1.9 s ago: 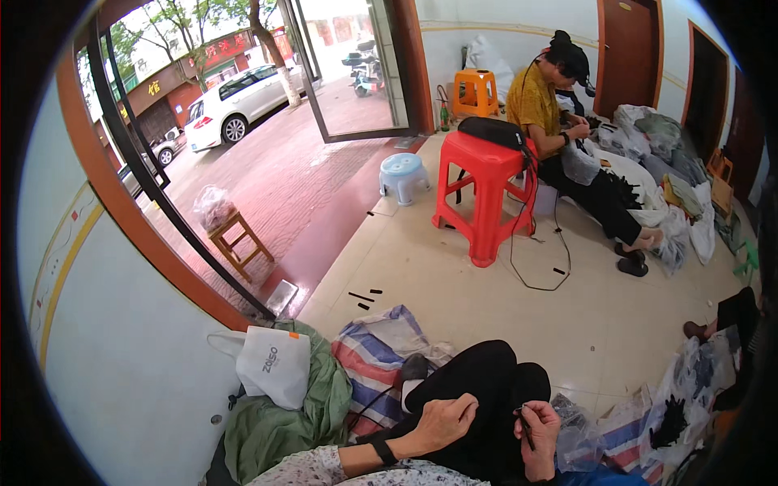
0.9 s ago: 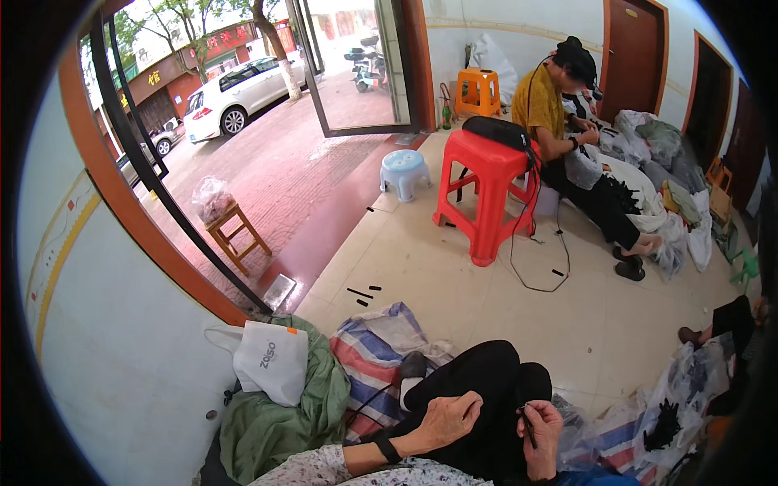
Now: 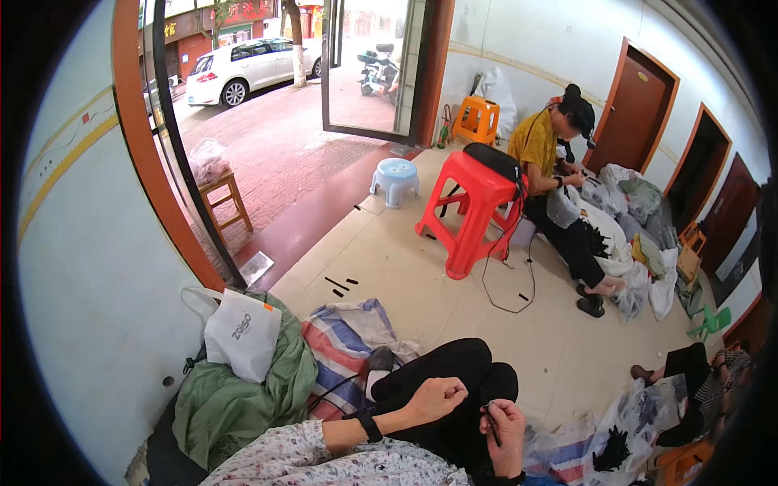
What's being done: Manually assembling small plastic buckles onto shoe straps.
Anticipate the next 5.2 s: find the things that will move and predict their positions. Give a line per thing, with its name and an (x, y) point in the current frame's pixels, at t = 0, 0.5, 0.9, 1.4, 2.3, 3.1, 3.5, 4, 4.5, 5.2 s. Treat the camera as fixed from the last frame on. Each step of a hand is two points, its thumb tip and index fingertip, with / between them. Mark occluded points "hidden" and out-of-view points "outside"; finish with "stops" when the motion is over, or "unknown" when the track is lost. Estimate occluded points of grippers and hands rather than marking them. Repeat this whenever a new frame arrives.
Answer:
black shoe strap: (492, 425) (473, 428) (471, 428) (475, 420) (476, 417) (474, 414) (471, 415) (480, 412) (485, 412) (478, 414)
left hand: (465, 391)/(459, 392) (475, 406)/(460, 415) (472, 409)/(454, 415) (475, 408)/(462, 411) (478, 408)/(464, 410) (472, 404)/(463, 407) (473, 406)/(460, 411) (484, 405)/(473, 412) (493, 405)/(482, 411) (480, 406)/(469, 412)
right hand: (493, 405)/(493, 405) (475, 417)/(476, 416) (474, 418)/(477, 417) (482, 416)/(484, 413) (481, 414)/(484, 412) (481, 412)/(482, 408) (479, 413)/(479, 409) (485, 410)/(484, 407) stops

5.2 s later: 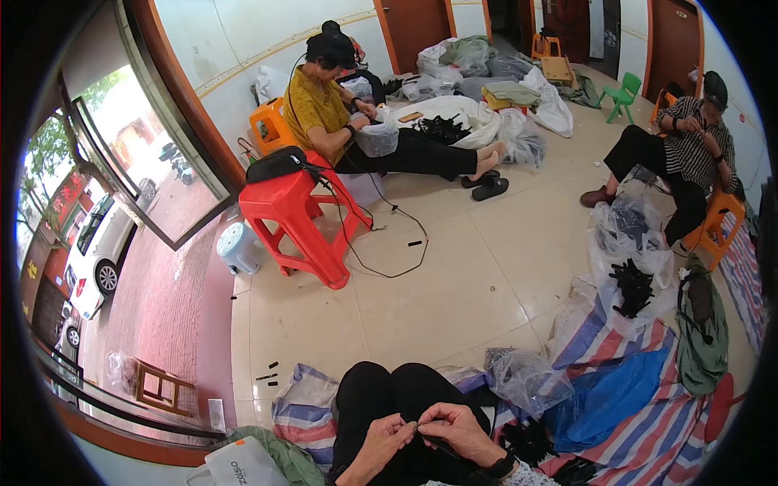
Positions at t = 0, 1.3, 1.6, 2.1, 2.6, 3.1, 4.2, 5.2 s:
black shoe strap: (419, 433) (421, 445) (410, 463) (413, 476) (412, 474) (413, 469) (419, 462) (415, 460)
left hand: (416, 424)/(411, 435) (417, 437)/(410, 448) (408, 454)/(398, 468) (412, 467)/(405, 478) (411, 468)/(404, 475) (414, 463)/(407, 472) (416, 458)/(409, 458) (412, 452)/(409, 463)
right hand: (423, 427)/(421, 423) (425, 446)/(425, 440) (414, 463)/(414, 458) (417, 476)/(417, 471) (413, 475)/(415, 471) (416, 474)/(418, 467) (420, 462)/(419, 460) (414, 467)/(415, 461)

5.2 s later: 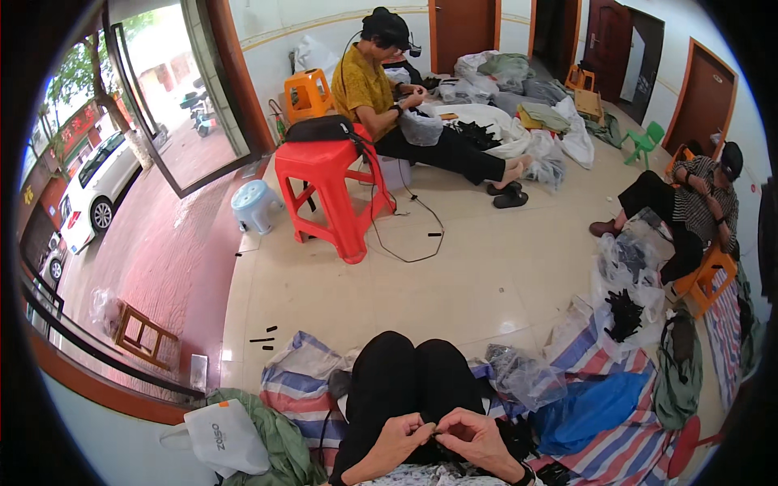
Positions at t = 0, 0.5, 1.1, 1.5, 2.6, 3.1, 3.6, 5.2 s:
black shoe strap: (436, 433) (435, 431) (436, 422) (437, 418) (435, 423) (436, 421) (437, 420) (452, 409)
left hand: (433, 425)/(425, 437) (435, 422)/(424, 437) (434, 416)/(426, 430) (438, 410)/(430, 426) (437, 414)/(427, 429) (437, 412)/(427, 426) (437, 412)/(428, 426) (444, 398)/(431, 408)
right hand: (438, 438)/(440, 431) (440, 432)/(444, 428) (442, 422)/(445, 419) (443, 418)/(447, 416) (438, 425)/(439, 421) (439, 422)/(440, 418) (439, 421)/(440, 418) (455, 416)/(458, 405)

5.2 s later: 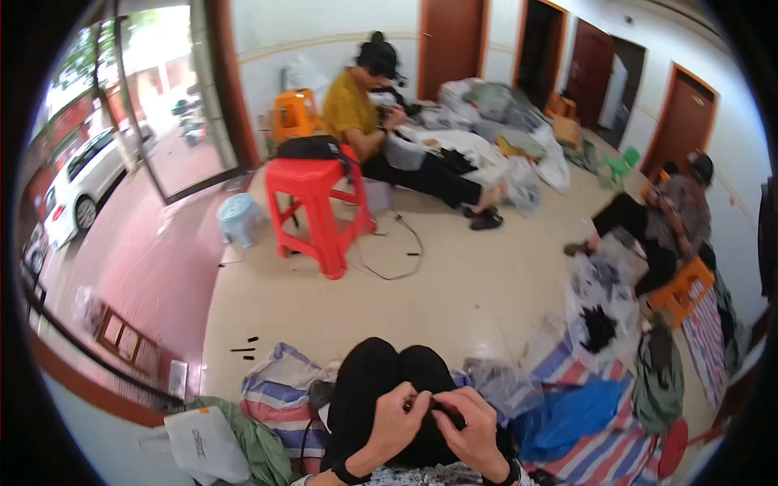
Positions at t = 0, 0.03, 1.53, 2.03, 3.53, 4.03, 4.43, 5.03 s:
black shoe strap: (438, 406) (439, 406) (435, 411) (425, 416) (424, 415) (407, 423) stops
left hand: (429, 396)/(416, 406) (432, 394)/(420, 404) (429, 399)/(416, 408) (424, 401)/(413, 419) (418, 409)/(407, 419) (404, 419)/(398, 426) (407, 416)/(400, 423) (407, 415)/(403, 421)
right hand: (440, 411)/(443, 400) (442, 411)/(445, 400) (438, 411)/(436, 402) (424, 425)/(421, 414) (424, 418)/(425, 414) (412, 428)/(411, 418) stops

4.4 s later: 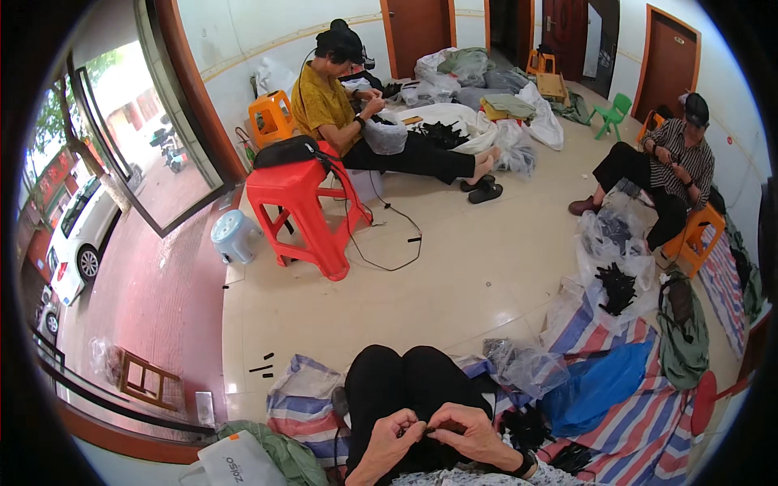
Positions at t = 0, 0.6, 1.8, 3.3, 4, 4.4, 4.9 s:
black shoe strap: (428, 430) (424, 431) (426, 436) (432, 453) (442, 451) (440, 456) (432, 433)
left hand: (423, 424)/(418, 431) (422, 425)/(419, 432) (422, 425)/(421, 437) (429, 449)/(425, 460) (440, 446)/(435, 455) (438, 444)/(433, 456) (421, 424)/(418, 432)
right hand: (432, 433)/(433, 428) (429, 435)/(428, 431) (430, 438)/(429, 432) (434, 456)/(437, 450) (443, 456)/(445, 452) (442, 457)/(444, 454) (440, 433)/(437, 426)

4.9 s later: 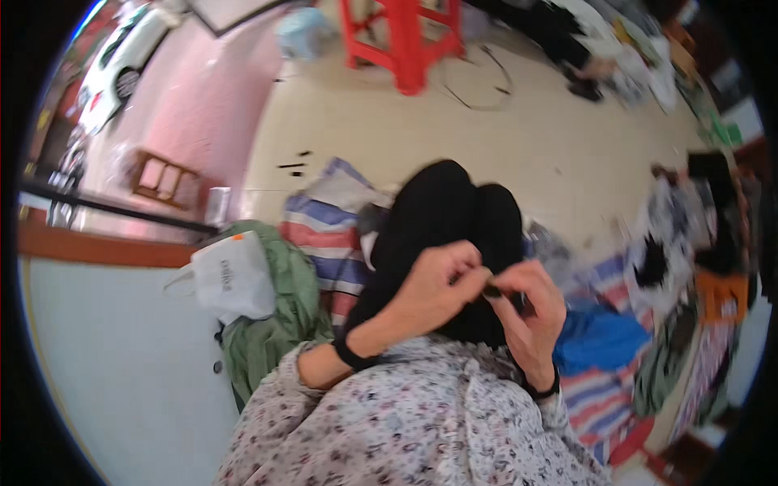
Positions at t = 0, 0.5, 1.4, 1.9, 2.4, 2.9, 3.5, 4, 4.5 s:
black shoe strap: (490, 290) (526, 255) (547, 245) (570, 253) (574, 280) (593, 268) (537, 263) (556, 251) (585, 262)
small buckle: hidden (527, 258) (550, 247) (570, 259) (573, 290) (581, 279) (537, 263) (550, 262) (575, 272)
left hand: (482, 273)/(473, 282) (517, 245)/(505, 255) (536, 226)/(522, 246) (563, 225)/(551, 248) (581, 254)/(555, 281) (578, 269)/(578, 276) (526, 272)/(531, 257) (540, 266)/(546, 251) (567, 278)/(572, 253)
right hand: (498, 294)/(503, 284) (522, 278)/(536, 263) (546, 255)/(543, 262) (562, 279)/(562, 275) (559, 302)/(590, 288) (572, 293)/(599, 286) (540, 277)/(549, 270) (553, 273)/(569, 262) (572, 283)/(596, 276)

